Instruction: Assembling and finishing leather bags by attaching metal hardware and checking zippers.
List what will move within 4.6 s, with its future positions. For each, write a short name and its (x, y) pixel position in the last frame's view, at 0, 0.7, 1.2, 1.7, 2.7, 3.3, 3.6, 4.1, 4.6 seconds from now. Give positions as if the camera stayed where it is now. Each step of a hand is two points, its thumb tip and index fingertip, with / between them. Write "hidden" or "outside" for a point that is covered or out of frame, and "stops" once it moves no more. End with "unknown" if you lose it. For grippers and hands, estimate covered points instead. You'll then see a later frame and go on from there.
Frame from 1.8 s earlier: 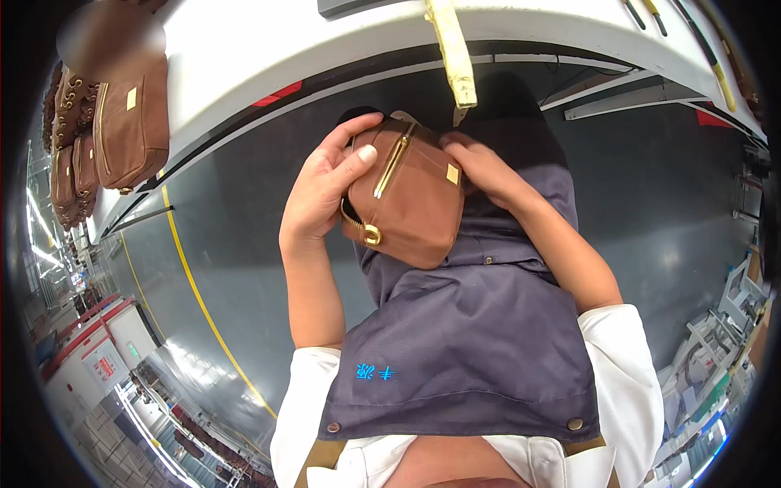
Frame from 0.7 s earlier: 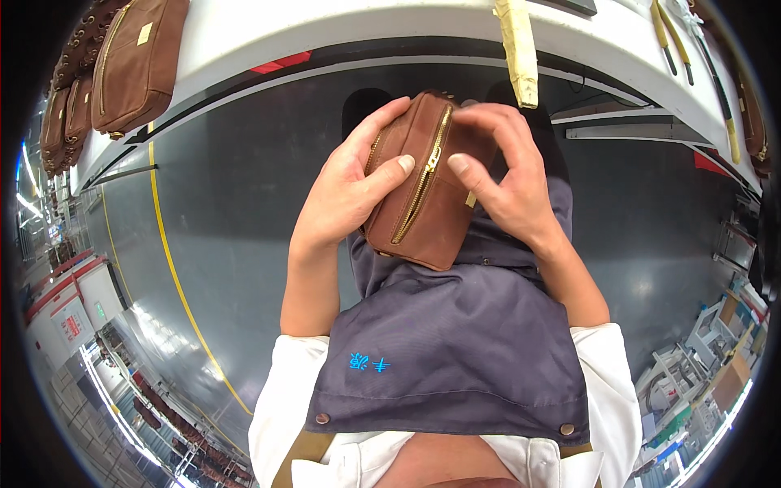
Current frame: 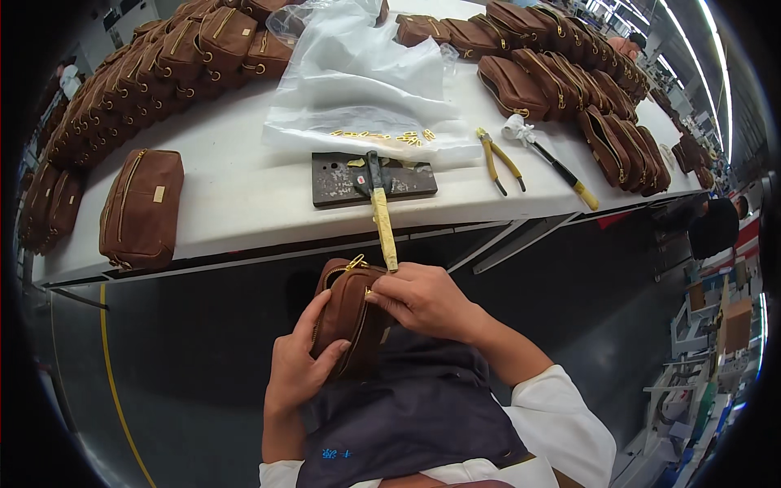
brown leather zip bag: (350, 315) (310, 305) (297, 312) (295, 315) (288, 317) (289, 325) (286, 322) (292, 323) (286, 330)
left hand: (346, 345)/(325, 292) (329, 325)/(319, 311) (328, 338)/(317, 334) (325, 342)/(317, 335) (315, 343)/(306, 334) (315, 348)/(309, 342) (313, 350)/(305, 343) (319, 347)/(311, 338) (312, 350)/(305, 345)
right hand: (369, 305)/(380, 301) (348, 312)/(337, 301) (342, 312)/(329, 303) (345, 310)/(329, 301) (330, 312)/(321, 302) (337, 317)/(319, 308) (330, 317)/(315, 307) (337, 310)/(323, 304) (340, 322)/(314, 312)

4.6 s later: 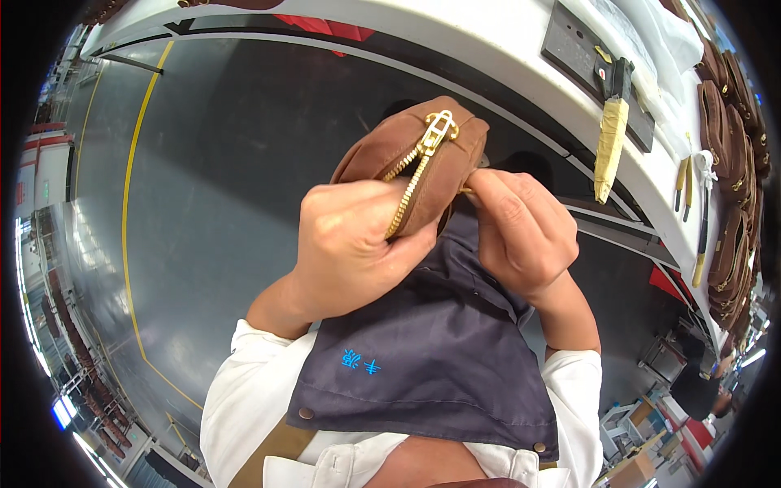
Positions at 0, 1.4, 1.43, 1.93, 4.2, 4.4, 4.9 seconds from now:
brown leather zip bag: (415, 165) (430, 164) (431, 167) (430, 161) outside stops
brown leather zip bag: hidden hidden hidden hidden (747, 268) (599, 295) (490, 210)
left hand: (433, 212)/(433, 201) (438, 214)/(438, 192) (440, 216)/(440, 193) (443, 213)/(442, 193) (501, 195)/(523, 183) (543, 278)/(578, 247) (485, 179)/(479, 164)
right hand: (487, 198)/(479, 170) (484, 185)/(495, 164) (483, 187)/(495, 165) (476, 215)/(497, 196) (737, 317)/(746, 317) (651, 310)/(652, 301) (543, 183)/(551, 166)

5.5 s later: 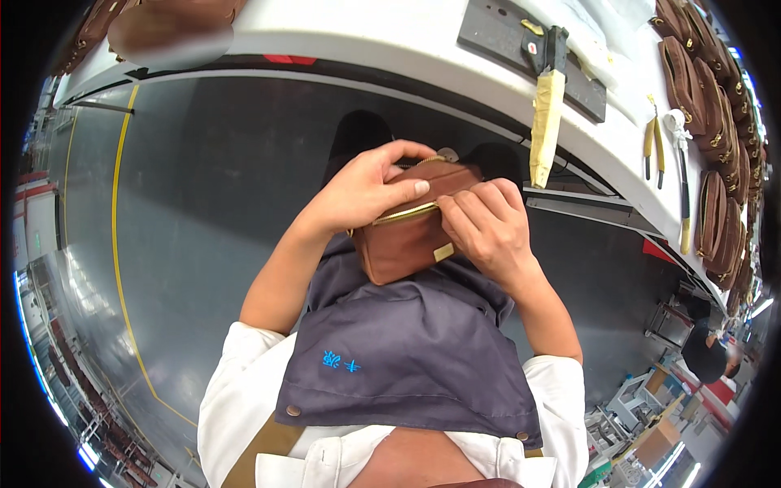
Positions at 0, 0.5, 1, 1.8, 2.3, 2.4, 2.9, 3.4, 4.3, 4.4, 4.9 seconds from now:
brown leather zip bag: (415, 222) (381, 216) (376, 218) (379, 215) (377, 217) (377, 215) (376, 215) (377, 214) (399, 181) (395, 183) (389, 182)
small gold zipper pull: hidden hidden (603, 61) (577, 97) (576, 95) (576, 92) (577, 94) (577, 91) (463, 197) (459, 195) (454, 195)
left hand: (427, 184)/(431, 158) (368, 183)/(377, 172) (396, 206)/(383, 193) (400, 209)/(388, 200) (399, 210)/(387, 200) (398, 208)/(387, 198) (398, 209)/(386, 198) (399, 204)/(393, 191) (449, 199)/(456, 188) stops
right hand: (453, 215)/(449, 201) (643, 106)/(646, 99) (608, 64)/(609, 61) (592, 108)/(592, 96) (586, 104)/(585, 86) (585, 100)/(587, 85) (590, 106)/(591, 92) (577, 115)/(584, 90) (474, 199)/(473, 188) (469, 198)/(473, 190) (457, 196)/(466, 196)

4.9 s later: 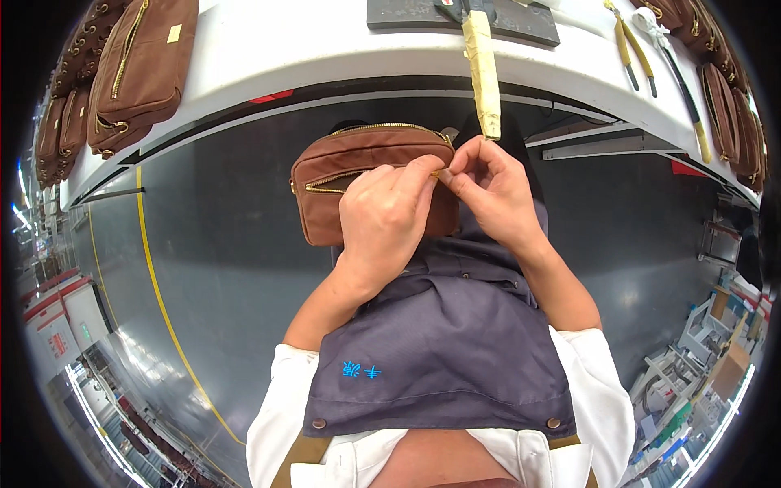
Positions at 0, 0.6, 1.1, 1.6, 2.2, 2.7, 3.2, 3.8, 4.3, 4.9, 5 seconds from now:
brown leather zip bag: (372, 183) (427, 194) (458, 171) (468, 160) (448, 138) stops
hammer with white-wrapped head: (679, 81) (679, 81) (679, 81) (679, 81) (679, 81) (679, 81) (679, 83) (619, 130) (614, 143) (624, 153) (622, 153)
small gold zipper pull: (441, 174) (476, 207) (462, 197) (480, 136) (485, 112) (479, 115) (490, 112) (500, 106) stops
left hand: (432, 177)/(436, 165) (460, 204)/(465, 199) (463, 200)/(460, 189) (467, 138)/(465, 126) (503, 191)/(502, 136) (479, 181)/(498, 143) (484, 185)/(501, 140) (493, 179)/(516, 134) (493, 183)/(516, 139) (497, 178)/(517, 142) (492, 185)/(506, 143)
right hand: (445, 174)/(454, 171) (466, 177)/(454, 138) (505, 179)/(512, 167) (528, 133)/(525, 129) (512, 113)/(516, 106) (624, 70)/(619, 63) (683, 77)/(673, 92) (646, 186)/(643, 134) (634, 190)/(631, 141) (646, 188)/(652, 145) (636, 186)/(637, 142)

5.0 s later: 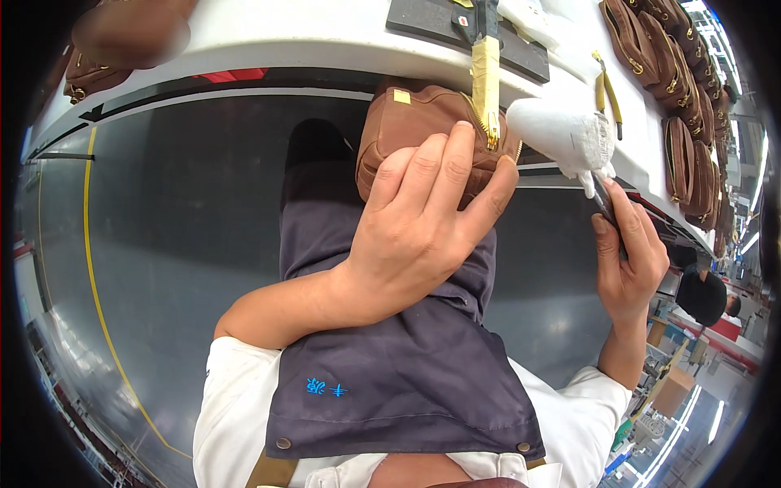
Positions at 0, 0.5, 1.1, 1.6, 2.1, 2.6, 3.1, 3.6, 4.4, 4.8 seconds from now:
brown leather zip bag: (433, 144) (437, 146) (434, 146) (437, 142) (438, 143) (436, 196) (397, 199) (396, 203) (403, 201) (415, 201)
hammer with white-wrapped head: (592, 181) (587, 178) (582, 185) (649, 129) (646, 135) stops
small gold zipper pull: (493, 127) (494, 129) (491, 130) (484, 131) (477, 132) (455, 151) (434, 170) (434, 165) (440, 188) (418, 218)
left hand: (470, 196)/(491, 159) (459, 203)/(499, 162) (474, 193)/(502, 160) (457, 204)/(499, 163) (456, 210)/(495, 161) (422, 244)/(448, 197) (404, 189)/(407, 160) (400, 195)/(401, 176) (405, 170)/(410, 171) (403, 164)/(411, 163)
right hand: (598, 211)/(606, 174) (592, 211)/(599, 172) (589, 212)/(596, 176) (654, 155)/(660, 147) (506, 161)/(485, 167) (469, 244)/(471, 233) (421, 191)/(447, 148) (440, 171)/(439, 161) (431, 188)/(445, 191) (412, 217)/(426, 219)

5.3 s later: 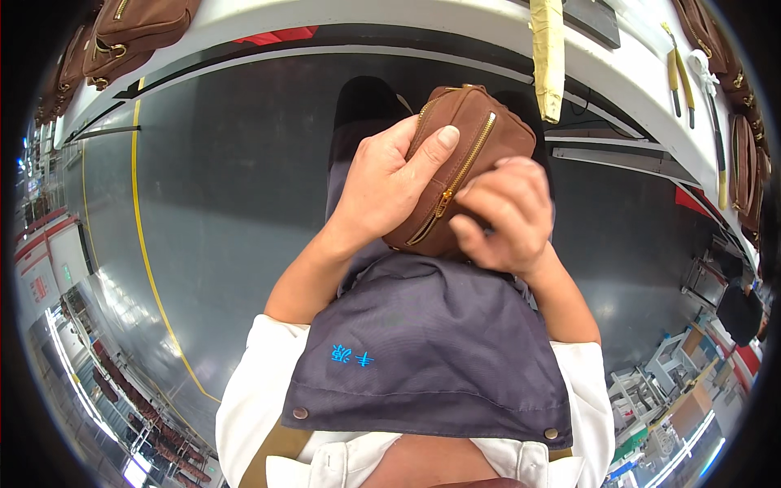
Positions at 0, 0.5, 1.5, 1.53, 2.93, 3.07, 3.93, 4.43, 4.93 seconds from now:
brown leather zip bag: (461, 168) (426, 182) (415, 127) (415, 126) (411, 124) (419, 132) (392, 152) (383, 143) (412, 165)
small gold zipper pull: (441, 207) (451, 125) (464, 184) (466, 184) (472, 174) (497, 150) (459, 164) (440, 143) (414, 202)
left hand: (452, 129)/(455, 128) (416, 113)/(437, 105) (436, 186)/(424, 105) (437, 186)/(427, 106) (428, 186)/(425, 114) (428, 198)/(417, 115) (421, 202)/(418, 177) (408, 188)/(405, 158) (391, 133)/(409, 130)
right hand: (454, 210)/(466, 196) (462, 131)/(447, 121) (474, 196)/(480, 185) (473, 196)/(479, 183) (471, 176)/(476, 160) (490, 158)/(497, 143) (465, 159)/(461, 138) (444, 144)/(447, 130) (426, 197)/(431, 210)

